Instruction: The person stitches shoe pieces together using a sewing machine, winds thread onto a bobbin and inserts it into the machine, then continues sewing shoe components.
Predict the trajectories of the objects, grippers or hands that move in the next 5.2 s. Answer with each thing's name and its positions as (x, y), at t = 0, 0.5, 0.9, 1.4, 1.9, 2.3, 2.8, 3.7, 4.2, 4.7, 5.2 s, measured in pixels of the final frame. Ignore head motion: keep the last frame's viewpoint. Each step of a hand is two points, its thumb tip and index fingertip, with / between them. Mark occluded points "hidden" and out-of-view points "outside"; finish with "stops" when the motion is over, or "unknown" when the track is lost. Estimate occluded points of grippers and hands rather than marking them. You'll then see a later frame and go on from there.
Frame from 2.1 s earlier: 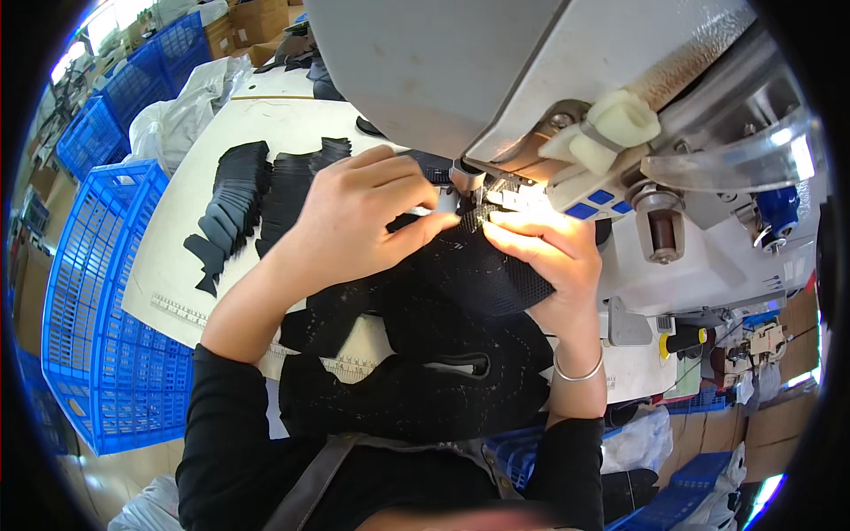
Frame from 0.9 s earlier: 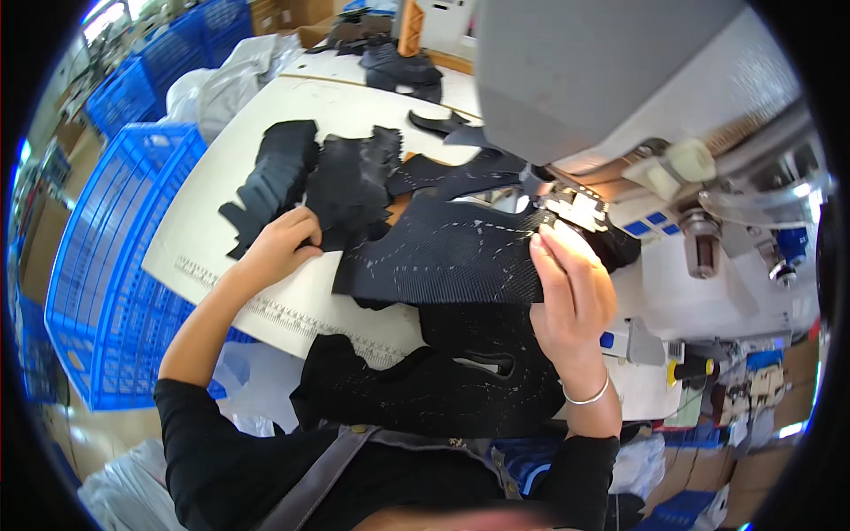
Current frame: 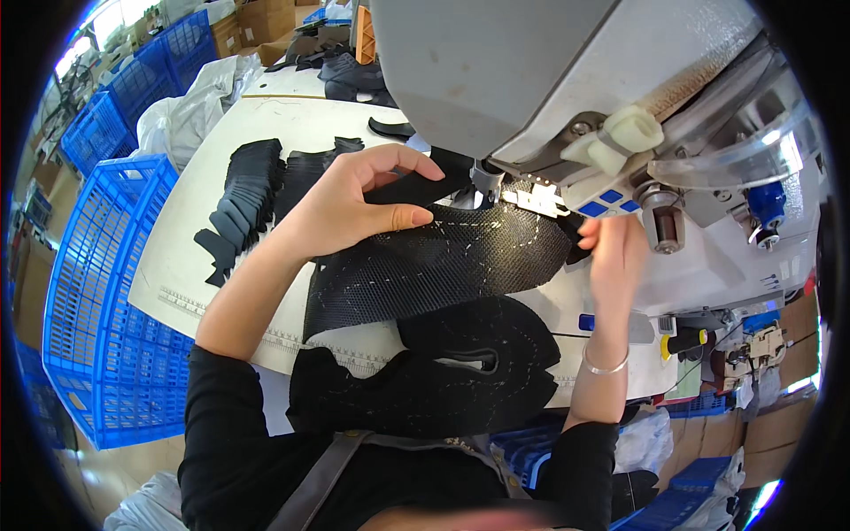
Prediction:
black mesh shoe upper: (445, 259) (459, 249) (438, 255) (432, 249) (446, 255) (511, 241) (512, 239) (430, 265) (428, 279) (428, 263) (472, 205)
long black overlay strip: (412, 186) (415, 180) (409, 181) (409, 175) (395, 210) (447, 271) (447, 276) (442, 296) (462, 305) (473, 273) (476, 238)
left hand: (432, 222)/(438, 176) (431, 212)/(436, 165) (430, 211)/(429, 163) (432, 205)/(431, 159) (372, 198)/(392, 187) (441, 262)/(460, 250) (435, 275)/(465, 259) (482, 219)/(447, 229) (480, 215)/(473, 229) (487, 221)/(478, 209) (456, 236)/(454, 191)
right hand: (594, 219)/(576, 215) (593, 225)/(569, 218) (492, 288)/(516, 221) (501, 267)/(521, 211) (574, 264)/(572, 254) (457, 308)/(454, 292) (463, 300)/(454, 285) (488, 279)/(484, 322) (512, 263)/(515, 299) (520, 236)/(515, 268) (505, 236)/(496, 266)

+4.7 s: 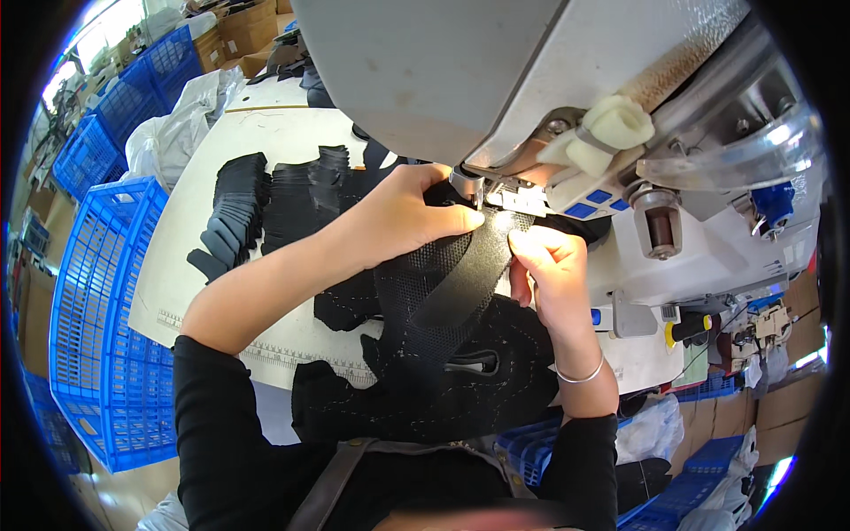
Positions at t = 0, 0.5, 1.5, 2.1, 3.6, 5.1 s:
black mesh shoe upper: (418, 272) (459, 211) (529, 227) (404, 225) hidden hidden
black mesh shoe upper: (491, 332) (491, 332) (491, 332) (491, 332) (430, 326) (417, 297)
long black overlay strip: (465, 279) (466, 243) (468, 214) hidden hidden hidden
small black forked overlay: hidden hidden hidden hidden (205, 285) (456, 257)
left hand: (476, 225)/(467, 212) (445, 244)/(439, 198) (431, 202)/(440, 205) (441, 268)/(466, 238) (197, 297)/(198, 270) (442, 215)/(449, 203)
right hand: (511, 239)/(509, 271) (496, 240)/(489, 271) (491, 262)/(491, 246) (512, 252)/(506, 218) (498, 354)/(502, 297) (515, 241)/(509, 234)

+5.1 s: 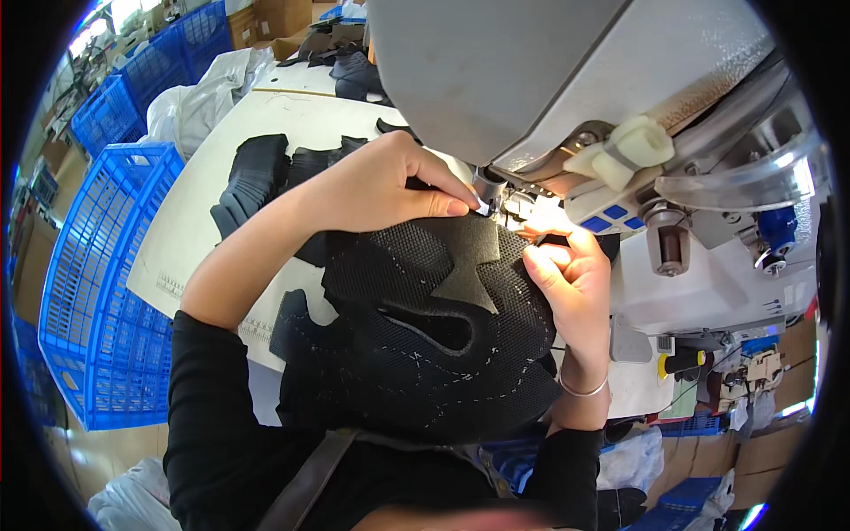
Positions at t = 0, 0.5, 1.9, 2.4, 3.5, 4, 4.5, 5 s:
black mesh shoe upper: (425, 292) (412, 272) (426, 299) (438, 279) (458, 283) (497, 253) (484, 244) (543, 267)
small black forked overlay: (467, 259) (464, 241) (483, 235) (478, 228) (496, 233) (463, 197) hidden hidden
left hand: (459, 215)/(467, 205) (462, 186)/(463, 174) (439, 245)/(463, 225) (416, 269)/(432, 175) (415, 287)/(416, 202) (468, 294)/(490, 239) (445, 257)/(476, 223) (446, 223)/(467, 210)
right hand: (526, 250)/(521, 243) (528, 243)/(530, 237) (490, 296)/(508, 251) (537, 266)/(530, 239) (548, 242)/(537, 228) (531, 255)/(524, 235) (498, 254)/(502, 239) (472, 254)/(482, 230)

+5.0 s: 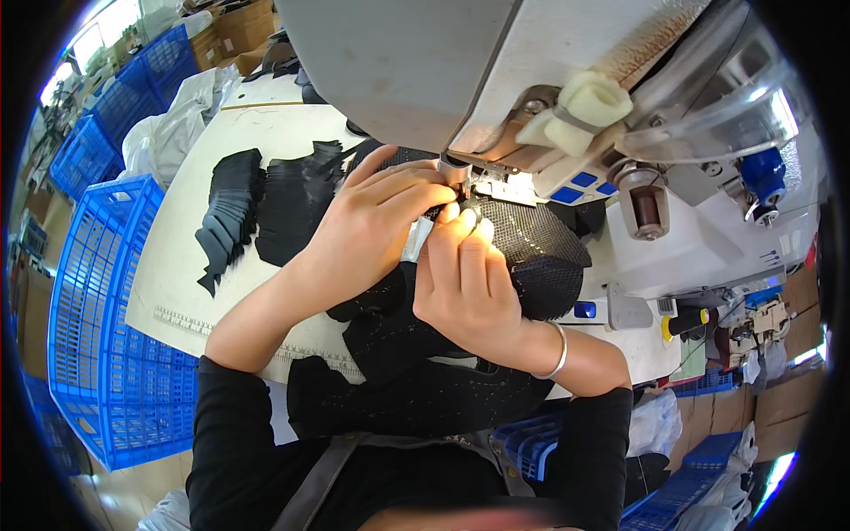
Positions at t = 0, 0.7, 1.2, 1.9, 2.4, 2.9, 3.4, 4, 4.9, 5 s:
black mesh shoe upper: (525, 246) (515, 238) (486, 238) (465, 254) (388, 253) (375, 239) (477, 236) (481, 230) (387, 252) (392, 252)
long black overlay strip: hidden hidden hidden hidden hidden (287, 211) (415, 283) (430, 282) (408, 287) (413, 288)
left hand: (420, 215)/(439, 199) (422, 216)/(440, 194) (427, 219)/(460, 215) (415, 219)/(429, 198) (348, 175)/(355, 169) (275, 245)/(263, 237) (423, 274)/(442, 259) (426, 275)/(440, 246) (451, 222)/(437, 232) (451, 220)/(438, 233)
right hand: (451, 242)/(457, 217) (449, 304)/(426, 250) (467, 284)/(463, 277) (489, 257)/(487, 225) (511, 249)/(493, 221) (502, 274)/(483, 250) (435, 304)/(430, 282) (450, 282)/(443, 305) (459, 276)/(452, 317) (466, 275)/(457, 316)

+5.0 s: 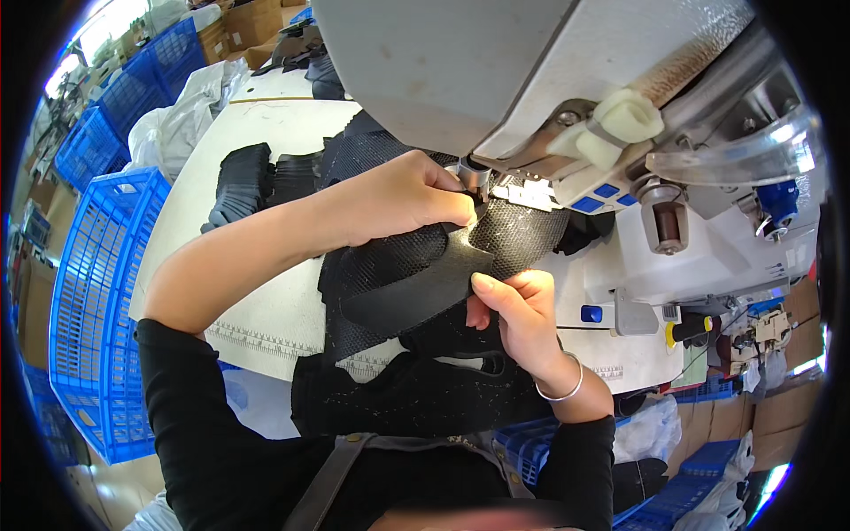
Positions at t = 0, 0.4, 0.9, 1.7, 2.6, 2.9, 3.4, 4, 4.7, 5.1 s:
black mesh shoe upper: (405, 252) (414, 272) (412, 250) (411, 185) (533, 213) (369, 207) (435, 167) (435, 156) hidden hidden
black mesh shoe upper: (454, 339) (454, 339) (454, 339) (454, 339) (454, 339) (454, 339) (454, 339) (454, 339) (454, 339) (419, 320)
long black overlay strip: (425, 289) (462, 290) (463, 269) (495, 226) (479, 209) (368, 236) hidden hidden hidden hidden
left hand: (465, 222)/(451, 234) (472, 227)/(469, 216) (481, 210)/(472, 196) (447, 263)/(478, 224) (445, 187)/(449, 185) (439, 257)/(467, 229) (441, 204)/(462, 199) (407, 155)/(426, 146) (374, 164)/(377, 156) (213, 269)/(210, 246)
right hand: (479, 277)/(469, 318) (512, 255)/(508, 291) (516, 229)/(515, 259) (532, 255)/(522, 232) (512, 252)/(504, 229) (522, 249)/(513, 228) (553, 191)/(559, 168) (528, 203)/(532, 182) (572, 223)/(569, 206) (502, 347)/(512, 292)

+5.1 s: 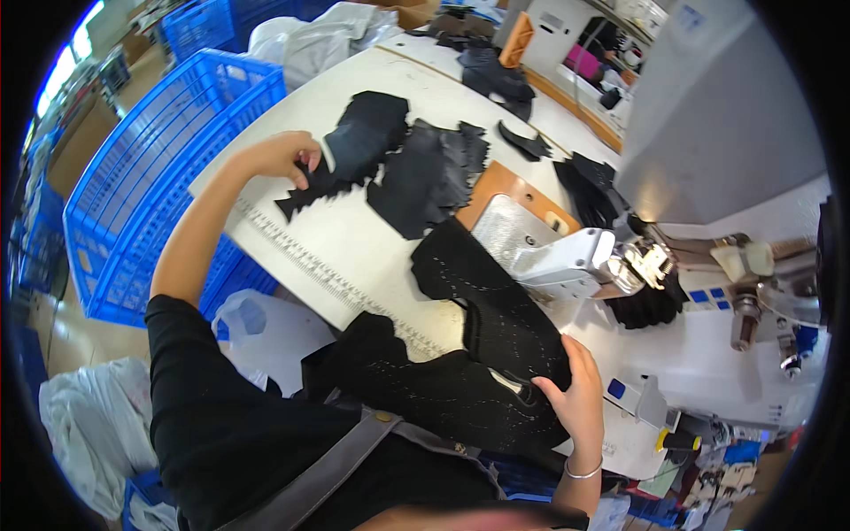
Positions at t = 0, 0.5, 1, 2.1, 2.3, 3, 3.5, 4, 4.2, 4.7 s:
black mesh shoe upper: (498, 325) (520, 312) (535, 330) (543, 274) (557, 309) (574, 301) (592, 274) (553, 295) (568, 300) (581, 313)
small black forked overlay: (312, 179) (369, 186) (555, 314) (567, 259) (574, 268) (585, 254) (594, 253) (586, 261) stops
left hand: (299, 190)/(306, 167) (348, 181)/(353, 172) (551, 283)/(564, 268) (577, 220)/(587, 204) (535, 266)/(583, 253) (550, 233)/(571, 231) (554, 291)/(581, 261) (519, 287)/(562, 219) (516, 299)/(564, 228) (516, 334)/(553, 233)
right hand: (537, 381)/(568, 336) (578, 347)/(587, 340) (583, 325)/(583, 312) (613, 282)/(619, 276) (608, 287)/(619, 276) (616, 297)/(628, 285) (576, 308)/(605, 270) (614, 311)/(621, 285) (618, 307)/(627, 283) (625, 300)/(628, 281)

